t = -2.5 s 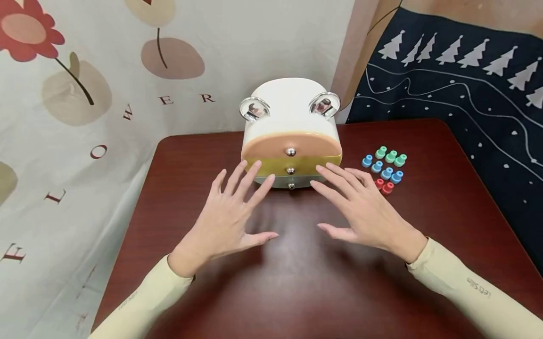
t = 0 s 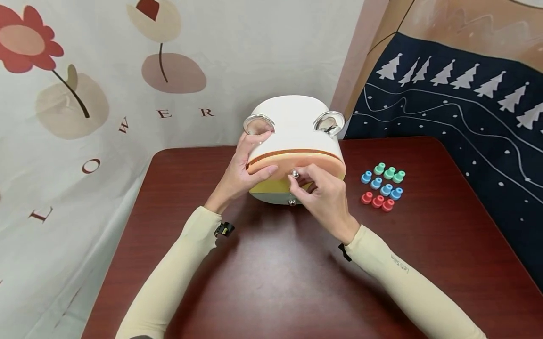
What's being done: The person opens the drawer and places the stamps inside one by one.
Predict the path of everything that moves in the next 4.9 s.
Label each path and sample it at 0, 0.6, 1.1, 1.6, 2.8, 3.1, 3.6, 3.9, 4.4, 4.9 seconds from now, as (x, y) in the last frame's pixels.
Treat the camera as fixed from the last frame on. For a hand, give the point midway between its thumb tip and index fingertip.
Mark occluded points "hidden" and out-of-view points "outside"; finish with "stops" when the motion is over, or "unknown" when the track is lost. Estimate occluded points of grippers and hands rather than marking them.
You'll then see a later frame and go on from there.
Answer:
peach drawer with silver knob: (296, 167) (297, 176) (302, 186) stops
small red stamp: (367, 198) (367, 198) (367, 198) (367, 198) (367, 197) (366, 198) (366, 197) (370, 183) (336, 166) (289, 171)
left hand: (265, 150) (263, 153) (268, 162) (266, 164) stops
right hand: (287, 178) (289, 198) (298, 209) (318, 224) (362, 198) (362, 199) (364, 198) (370, 183) (337, 166) (288, 172)

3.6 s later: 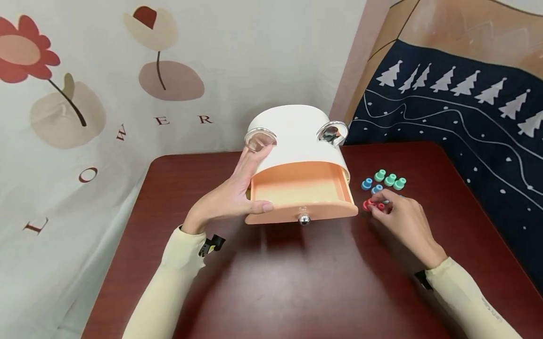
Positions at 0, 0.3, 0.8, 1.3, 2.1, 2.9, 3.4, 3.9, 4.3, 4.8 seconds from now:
small red stamp: (367, 204) (372, 191) (339, 176) (291, 181) (278, 191) stops
right hand: (366, 205) (372, 191) (338, 175) (289, 182) (274, 191) (344, 162) (368, 184) (373, 204) (376, 207) (373, 208)

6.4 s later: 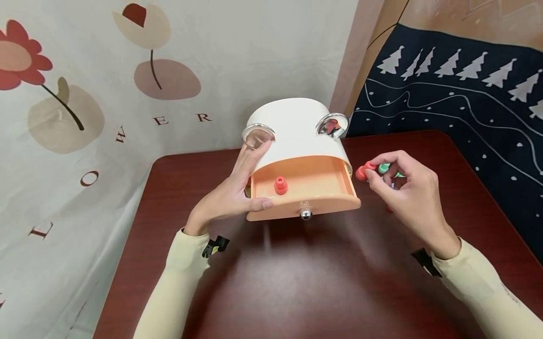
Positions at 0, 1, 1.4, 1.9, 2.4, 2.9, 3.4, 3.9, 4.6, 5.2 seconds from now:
small red stamp: (363, 172) (309, 179) (300, 184) stops
small red stamp: (392, 207) (392, 207) (392, 207) (392, 207) (392, 207) (392, 207) (392, 207) (394, 205) (386, 213) (379, 205)
right hand: (364, 169) (306, 178) (297, 183) (300, 176) (343, 162) (371, 177) (385, 198) (388, 205) (382, 212) (376, 202)

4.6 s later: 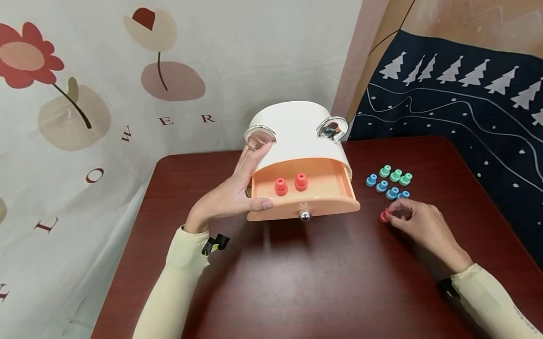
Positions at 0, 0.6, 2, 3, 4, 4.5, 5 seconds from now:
peach drawer with silver knob: (303, 191) (303, 191) (303, 191) (303, 191) (300, 188) (299, 181) (299, 174)
small red stamp: (385, 217) (378, 207) (332, 177) (318, 172) (318, 172) (318, 172) hidden
left hand: (265, 169) (265, 169) (265, 170) (264, 170) (265, 166) (265, 158) (264, 156)
right hand: (382, 216) (376, 205) (329, 175) (335, 176) (299, 216) (294, 200) (292, 191)

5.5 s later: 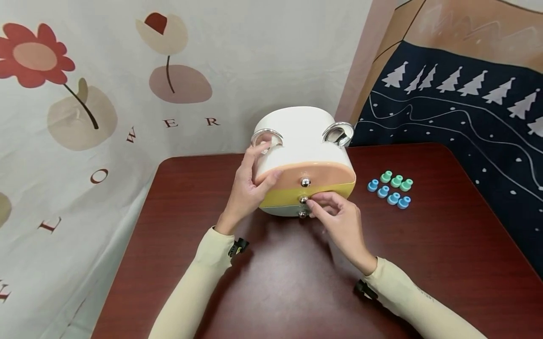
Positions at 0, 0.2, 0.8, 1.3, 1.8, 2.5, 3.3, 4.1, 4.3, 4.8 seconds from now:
yellow drawer with silver knob: (301, 196) (302, 196) (302, 195) (304, 200) (305, 209) (308, 215) stops
right hand: (301, 201) (298, 203) (295, 202) (295, 210) (298, 231) (302, 246) (359, 223) (372, 183) stops

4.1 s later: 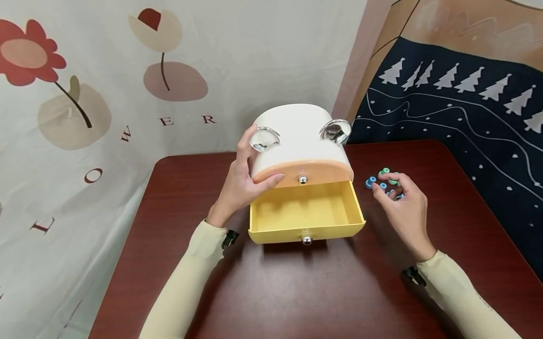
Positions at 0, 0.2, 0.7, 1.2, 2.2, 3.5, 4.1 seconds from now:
small blue stamp: (371, 183) (371, 183) (370, 182) (369, 183) (365, 189) (320, 197) (278, 213)
right hand: (370, 181) (367, 182) (366, 181) (365, 182) (363, 185) (319, 199) (272, 214)

